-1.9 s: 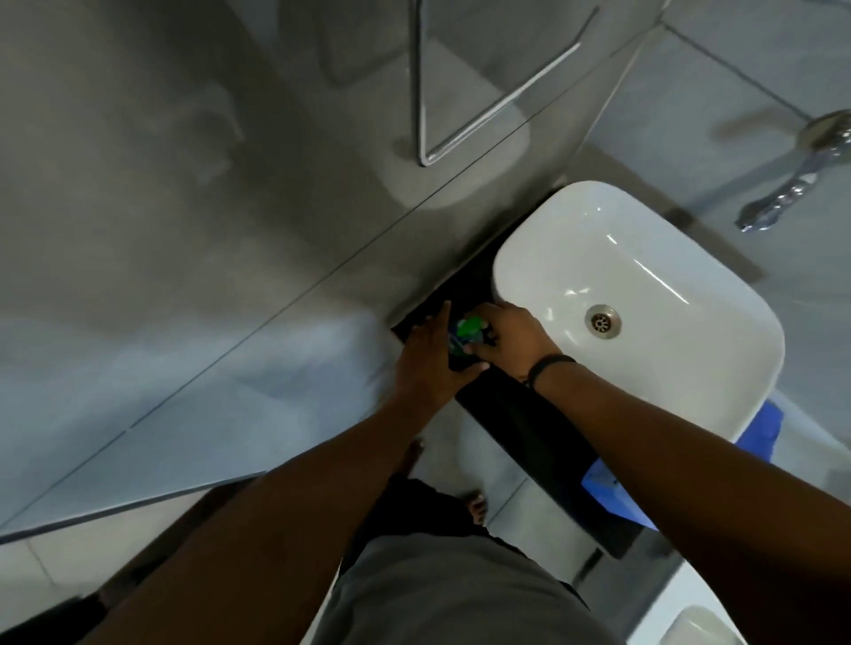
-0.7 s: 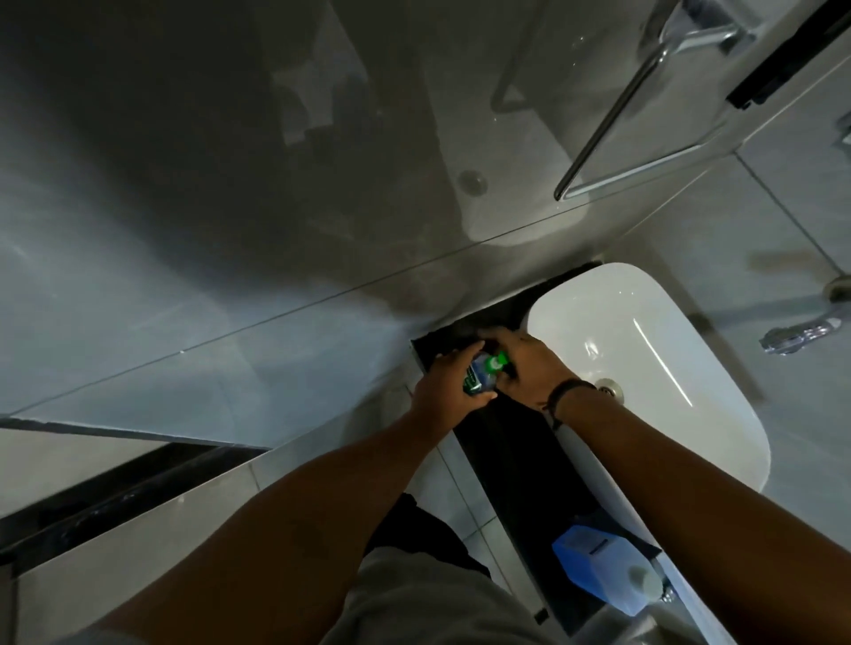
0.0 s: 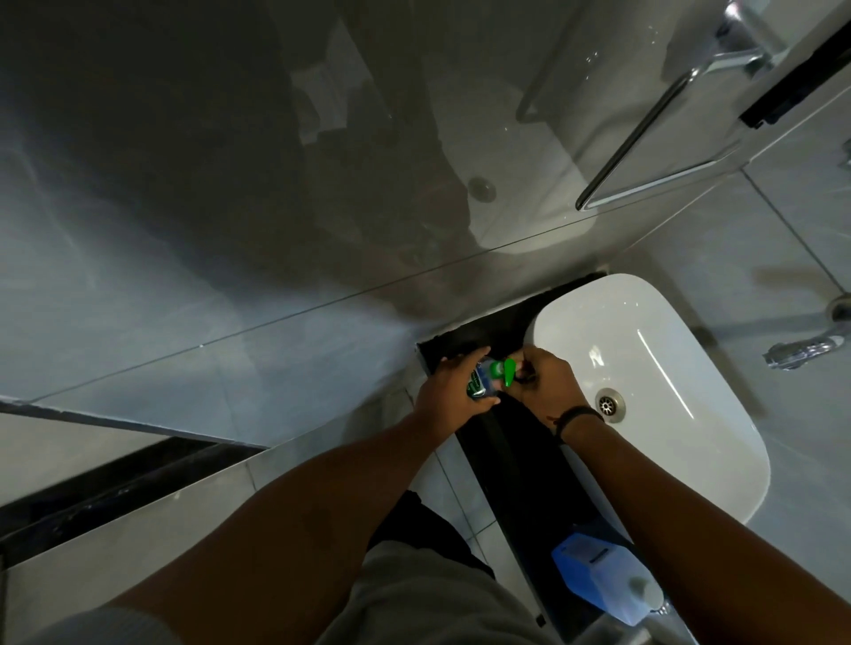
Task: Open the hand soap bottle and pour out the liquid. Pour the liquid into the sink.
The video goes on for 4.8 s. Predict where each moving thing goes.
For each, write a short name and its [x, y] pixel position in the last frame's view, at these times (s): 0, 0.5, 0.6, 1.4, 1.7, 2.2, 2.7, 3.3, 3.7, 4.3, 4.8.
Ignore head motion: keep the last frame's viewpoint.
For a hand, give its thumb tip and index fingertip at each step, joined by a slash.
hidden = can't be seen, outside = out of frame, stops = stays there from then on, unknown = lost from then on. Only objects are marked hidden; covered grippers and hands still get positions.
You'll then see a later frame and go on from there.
green soap pump with tube: [504, 371] [504, 371] [504, 372] [590, 362] [513, 433] stops
large translucent refill bottle of blue soap: [604, 577] [604, 577] [604, 577] [604, 577] [604, 577] [604, 577] [626, 582] [618, 586] stops
white screw cap: [648, 592] [648, 592] [648, 592] [648, 592] [648, 592] [648, 592] [652, 595] [647, 594] [644, 593] [651, 626] [701, 608]
left hand: [498, 403]/[484, 348] [495, 404]/[481, 348] [494, 403]/[482, 348] [498, 403]/[481, 346] [496, 406]/[481, 351] [491, 464]/[461, 391] [598, 614]/[602, 516] [615, 623]/[609, 535] [611, 621]/[609, 533] stops
right hand: [504, 384]/[509, 364] [502, 389]/[507, 347] [495, 386]/[505, 357] [575, 370]/[592, 371] [511, 438]/[531, 428] [514, 440]/[538, 435] [630, 599]/[646, 582] [635, 584]/[655, 572] [638, 598]/[652, 579] [627, 614]/[637, 555] [681, 607]/[695, 595]

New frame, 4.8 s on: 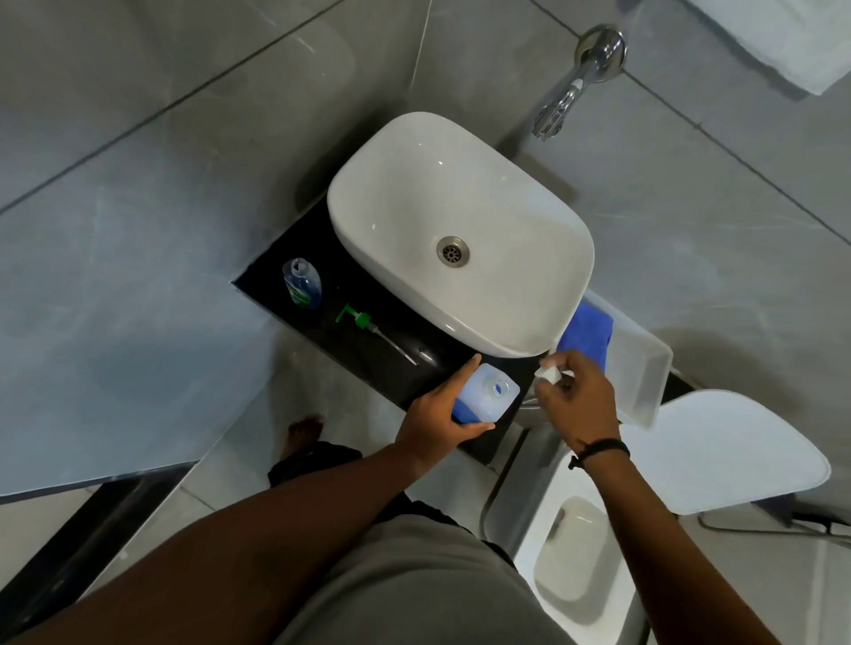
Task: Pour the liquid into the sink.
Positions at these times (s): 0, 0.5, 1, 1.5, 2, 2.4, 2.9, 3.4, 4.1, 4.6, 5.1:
small clear hand soap bottle with green label: [302, 285] [302, 285] [302, 285] [306, 283] [375, 255] [406, 216] [417, 220] [428, 224] [435, 225] [437, 233] [438, 234]
large translucent refill bottle of blue soap: [484, 396] [494, 389] [490, 383] [447, 346] [441, 163] [473, 137] [482, 135] [495, 138] [506, 144] stops
white screw cap: [548, 375] hidden hidden hidden [487, 364] stops
left hand: [492, 427]/[468, 361] [489, 432]/[460, 355] [361, 376]/[303, 326] [335, 300]/[299, 259] [400, 282]/[383, 221] [428, 245]/[403, 173] [440, 249]/[413, 181] [450, 251]/[422, 182] [456, 254]/[428, 186] [459, 260]/[430, 193] [459, 262]/[431, 194]
right hand: [539, 383]/[543, 368] [500, 405]/[511, 393] [455, 412]/[495, 379] [436, 385]/[479, 361] [449, 267]/[496, 218] [479, 222]/[510, 179] [494, 230]/[522, 163] [506, 233]/[530, 164] [520, 232]/[541, 167] stops

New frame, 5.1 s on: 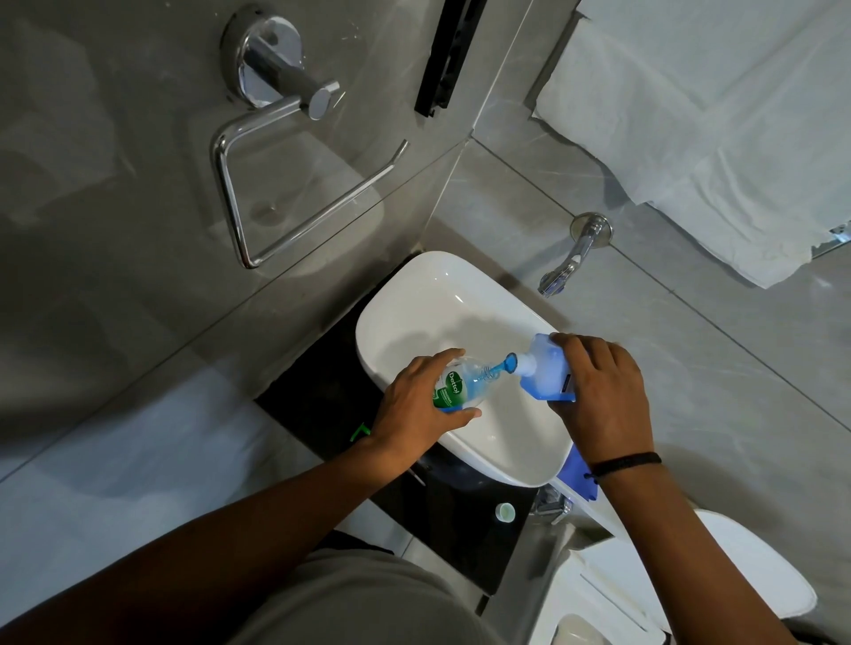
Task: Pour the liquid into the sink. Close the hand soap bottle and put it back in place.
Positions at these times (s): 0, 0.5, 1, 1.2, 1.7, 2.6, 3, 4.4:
small clear hand soap bottle with green label: [461, 383] [460, 385] [458, 386] [456, 385] [446, 388] [327, 400] [325, 406] [322, 406]
green soap pump with tube: [363, 434] [363, 434] [363, 434] [363, 434] [363, 434] [363, 434] [363, 434] [329, 386]
large translucent refill bottle of blue soap: [547, 368] [546, 369] [542, 369] [540, 369] [530, 389] [474, 508] [471, 504] [452, 515]
left hand: [480, 412]/[456, 348] [480, 414]/[455, 350] [477, 415]/[454, 351] [476, 414]/[452, 351] [469, 417]/[448, 357] [351, 426]/[327, 381] [350, 433]/[324, 387] [352, 422]/[318, 383]
right hand: [541, 393]/[559, 343] [543, 394]/[559, 345] [541, 393]/[556, 344] [540, 393]/[555, 344] [500, 407]/[539, 371] [453, 526]/[489, 494] [456, 523]/[505, 487] [334, 397]/[327, 380]

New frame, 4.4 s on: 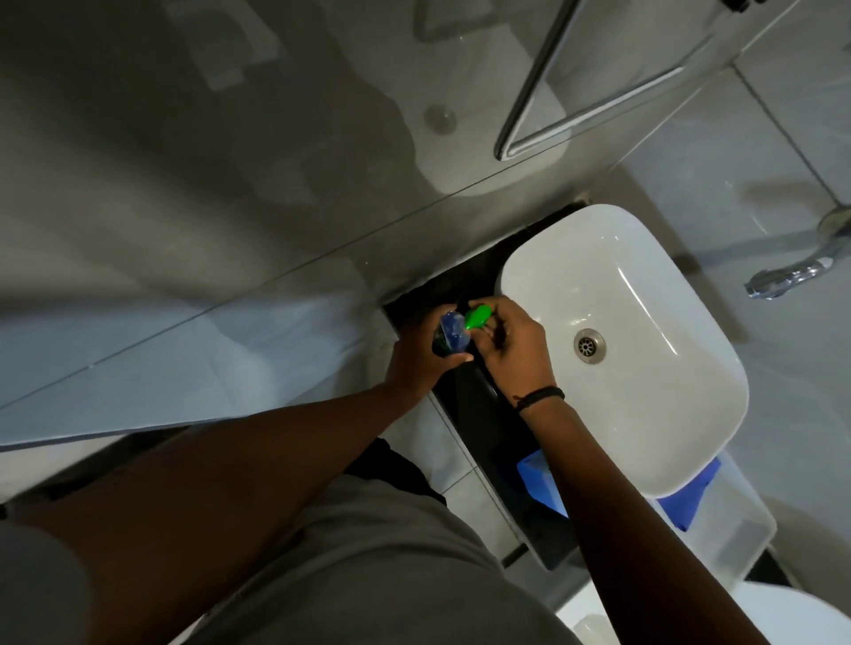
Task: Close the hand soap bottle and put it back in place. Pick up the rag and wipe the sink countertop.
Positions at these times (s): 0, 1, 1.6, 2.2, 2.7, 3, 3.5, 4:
small clear hand soap bottle with green label: [451, 334] [452, 335] [453, 334] [454, 327] [462, 311] stops
green soap pump with tube: [477, 318] [458, 334] [461, 329] [460, 320] [476, 304] stops
large translucent refill bottle of blue soap: [541, 481] [541, 481] [541, 481] [541, 481] [541, 481] [541, 481] [541, 481] [585, 500]
left hand: [474, 359]/[451, 310] [475, 358]/[447, 311] [478, 357]/[446, 310] [476, 343]/[444, 302] [488, 330]/[451, 290] [488, 329]/[450, 290] [501, 387]/[441, 327] [574, 542]/[577, 455]
right hand: [474, 330]/[472, 311] [477, 346]/[455, 316] [467, 336]/[467, 313] [471, 331]/[466, 305] [496, 299]/[478, 289] [482, 300]/[484, 285] [527, 341]/[529, 304] [617, 545]/[623, 527]

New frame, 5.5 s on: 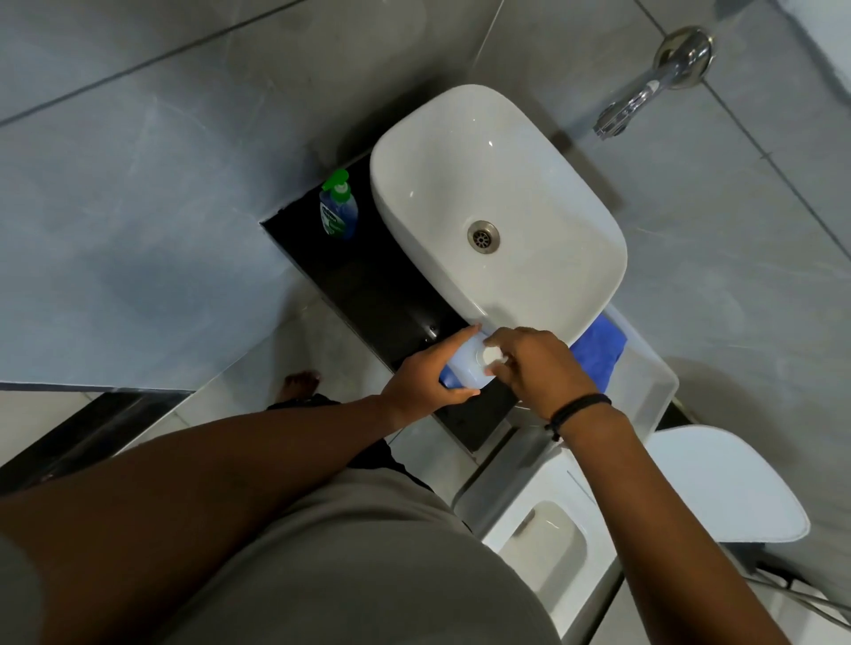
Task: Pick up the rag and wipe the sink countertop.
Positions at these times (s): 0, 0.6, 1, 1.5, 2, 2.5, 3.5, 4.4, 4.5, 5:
large translucent refill bottle of blue soap: [469, 363] [467, 365] [468, 364] [469, 364] [472, 366] [542, 423] [668, 397] [663, 381] stops
white screw cap: [492, 356] [490, 359] [492, 357] [492, 353] [491, 360] [579, 426] [707, 392] [704, 377] stops
blue rag: [600, 351] [600, 351] [600, 351] [600, 351] [600, 351] [600, 351] [600, 351] [607, 349] [603, 351] [632, 346]
left hand: [477, 392]/[467, 328] [475, 393]/[459, 331] [474, 393]/[460, 332] [476, 392]/[460, 332] [416, 371]/[411, 303] [471, 426]/[496, 376] [557, 409]/[585, 358] [555, 411]/[581, 358] [557, 410]/[582, 357] [565, 405]/[587, 358]
right hand: [488, 362]/[488, 345] [478, 370]/[490, 344] [481, 360]/[497, 344] [475, 354]/[496, 345] [436, 346]/[487, 367] [528, 411]/[565, 426] [664, 382]/[673, 402] [574, 338]/[600, 327] [569, 342]/[597, 328] [635, 357]/[646, 332]

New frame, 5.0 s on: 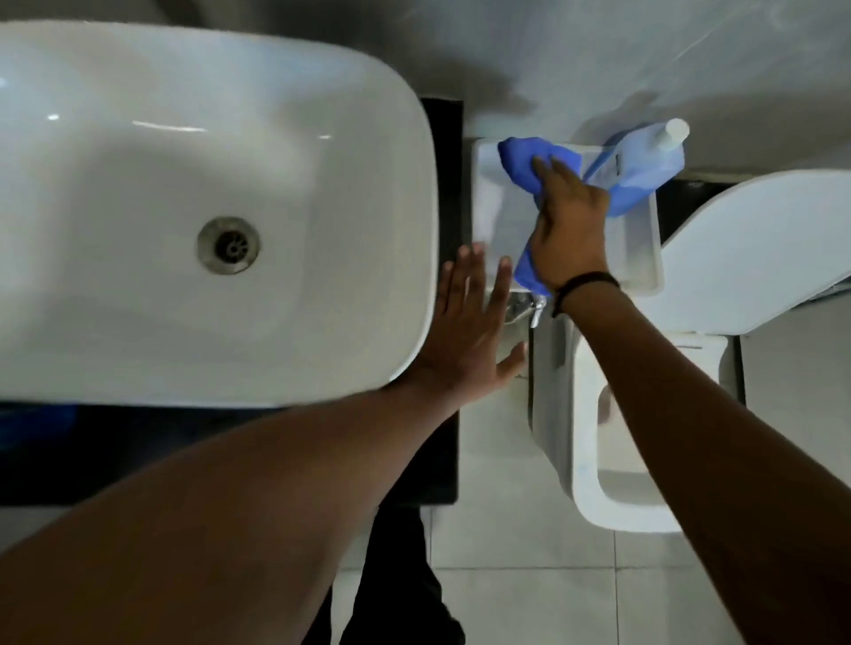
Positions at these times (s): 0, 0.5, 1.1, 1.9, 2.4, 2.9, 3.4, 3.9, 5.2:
blue rag: [537, 199] [452, 339] [394, 424] [246, 430] [356, 427] [205, 434] [423, 452] [419, 444] [232, 439]
left hand: [520, 343]/[500, 260] [260, 470]/[192, 394] [235, 482]/[152, 409] [185, 481]/[124, 431] [171, 486]/[107, 440] [149, 499]/[85, 454] [150, 497]/[85, 449] [188, 490]/[132, 435] [178, 493]/[122, 443]
right hand: [558, 204]/[545, 154] [416, 349]/[425, 321] [351, 432]/[377, 387] [202, 465]/[196, 412] [329, 462]/[320, 413] [152, 470]/[161, 411] [371, 445]/[409, 416] [380, 460]/[403, 414] [186, 472]/[190, 416]

